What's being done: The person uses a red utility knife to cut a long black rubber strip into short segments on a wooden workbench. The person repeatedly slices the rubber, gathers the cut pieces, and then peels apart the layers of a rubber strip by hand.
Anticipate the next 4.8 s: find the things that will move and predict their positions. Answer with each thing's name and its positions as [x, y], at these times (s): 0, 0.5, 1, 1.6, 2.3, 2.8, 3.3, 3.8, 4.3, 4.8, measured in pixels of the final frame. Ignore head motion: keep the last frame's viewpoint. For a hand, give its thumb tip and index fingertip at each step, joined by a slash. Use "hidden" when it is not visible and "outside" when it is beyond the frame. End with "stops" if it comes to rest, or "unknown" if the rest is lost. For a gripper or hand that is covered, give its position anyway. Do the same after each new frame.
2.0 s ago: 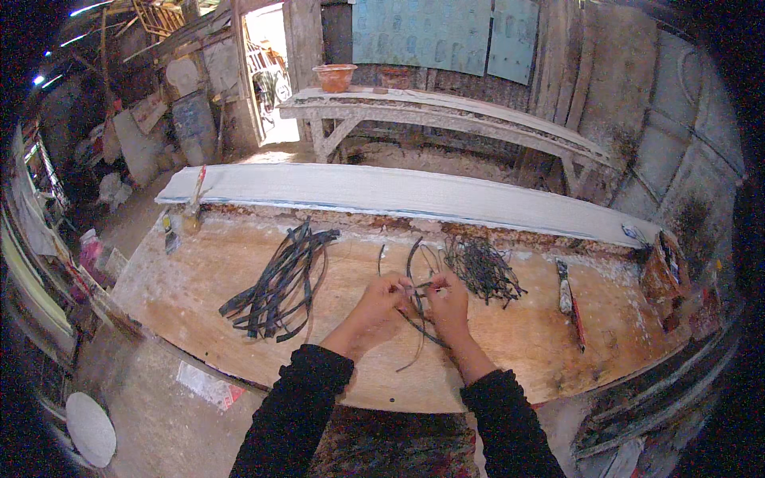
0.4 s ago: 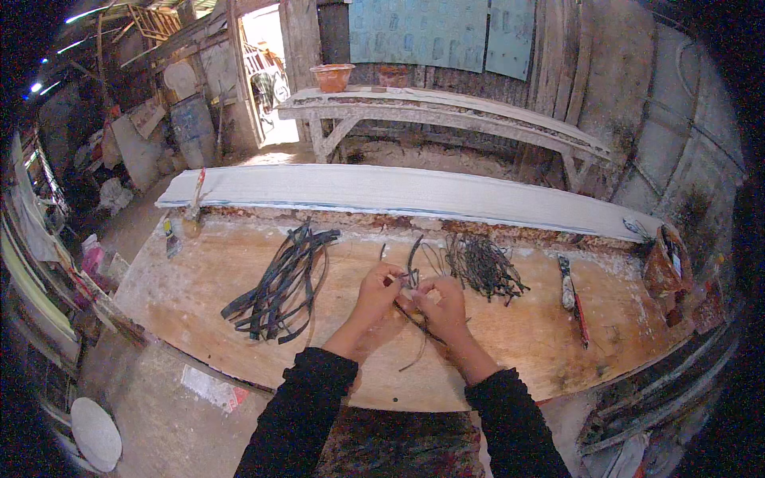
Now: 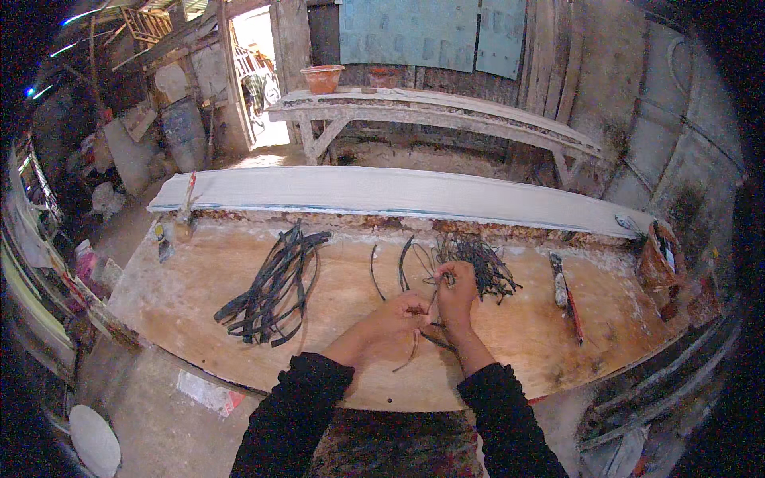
thin black rubber strip: [435, 293] [404, 274] [378, 295] [421, 287] [428, 279] [379, 287] [393, 283] [434, 294] [420, 274] [385, 284]
left hand: [431, 319]/[428, 318] [383, 275]/[379, 273] [375, 270]/[373, 270] [409, 298]/[410, 296] [418, 297]/[417, 294] [373, 268]/[369, 272] [383, 275]/[382, 273] [433, 318]/[433, 319] [403, 287]/[405, 286] [362, 264]/[364, 266]
right hand: [442, 281]/[443, 271] [422, 284]/[426, 281] [384, 320]/[382, 311] [433, 280]/[437, 279] [441, 272]/[444, 269] [395, 303]/[392, 303] [407, 293]/[410, 289] [437, 272]/[438, 268] [437, 271]/[442, 269] [399, 300]/[406, 297]

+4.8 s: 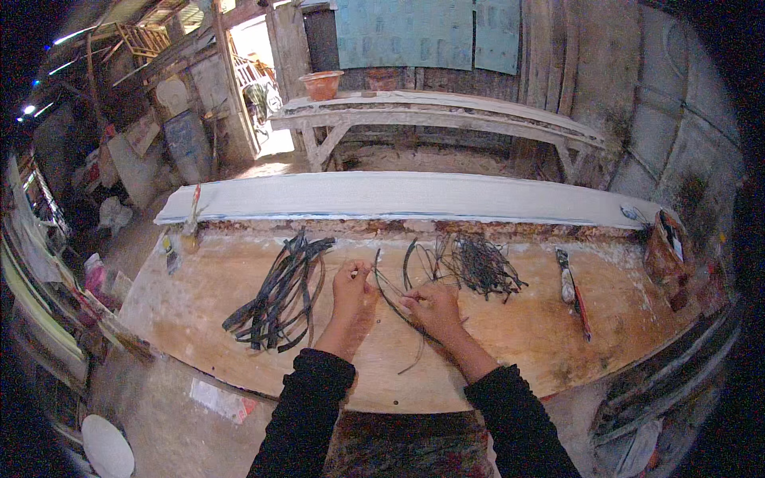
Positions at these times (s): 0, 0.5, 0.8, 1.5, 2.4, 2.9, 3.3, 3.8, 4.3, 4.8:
thin black rubber strip: [391, 286] [381, 284] [380, 288] [454, 268] hidden hidden hidden hidden hidden hidden
flat black rubber strip: [398, 313] [398, 313] [387, 306] [400, 305] [366, 272] [369, 267] [369, 267] [389, 260] [390, 252] [411, 233]
left hand: [368, 267]/[370, 269] [364, 267]/[364, 269] [368, 267]/[367, 269] [385, 298]/[385, 296] [333, 259]/[331, 252] [340, 255]/[339, 251] [336, 253]/[336, 249] [350, 268]/[351, 264] [365, 278]/[367, 278] [403, 286]/[405, 287]
right hand: [405, 302]/[411, 298] [400, 307]/[408, 309] [395, 312]/[405, 312] [455, 265]/[465, 259] [408, 295]/[405, 308] [420, 287]/[414, 298] [419, 290]/[413, 296] [476, 255]/[465, 252] [457, 262]/[457, 257] [415, 290]/[417, 293]

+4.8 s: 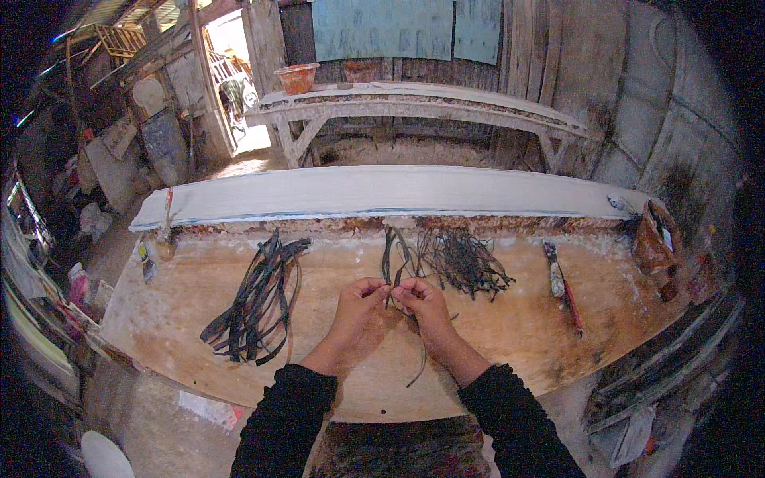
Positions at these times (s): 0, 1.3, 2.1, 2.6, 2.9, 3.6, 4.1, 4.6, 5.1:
flat black rubber strip: [390, 237] [368, 252] [361, 249] [364, 249] [366, 249] [430, 297] [402, 287] [410, 282] [423, 299]
left hand: [385, 288]/[387, 289] [390, 289]/[394, 289] [381, 285]/[387, 286] [382, 286]/[388, 287] [383, 287]/[389, 288] [406, 332]/[405, 332] [394, 314]/[391, 314] [402, 320]/[400, 320] [407, 328]/[406, 330]
right hand: [398, 292]/[400, 295] [395, 298]/[399, 297] [395, 294]/[394, 295] [393, 296]/[393, 294] [393, 297]/[393, 295] [437, 263]/[443, 262] [423, 271]/[427, 264] [420, 275]/[423, 255] [422, 271]/[428, 257]

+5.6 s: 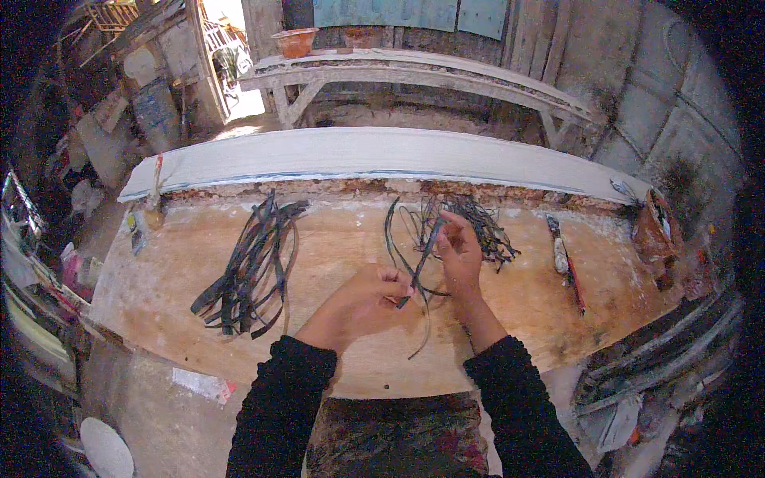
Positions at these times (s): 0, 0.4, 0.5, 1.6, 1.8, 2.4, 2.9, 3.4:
flat black rubber strip: [423, 256] [429, 270] [428, 270] [377, 218] [375, 223] [354, 235] [360, 222] [386, 227]
left hand: [414, 290]/[409, 294] [413, 305]/[412, 305] [414, 306]/[413, 305] [384, 255]/[393, 256] [388, 254]/[394, 256] [392, 258]/[394, 258] [390, 252]/[387, 254] [393, 258]/[388, 256]
right hand: [441, 234]/[444, 219] [448, 231]/[447, 231] [447, 231]/[446, 232] [395, 281]/[395, 262] [401, 273]/[399, 263] [405, 256]/[405, 252] [399, 262]/[396, 264] [405, 253]/[403, 256]

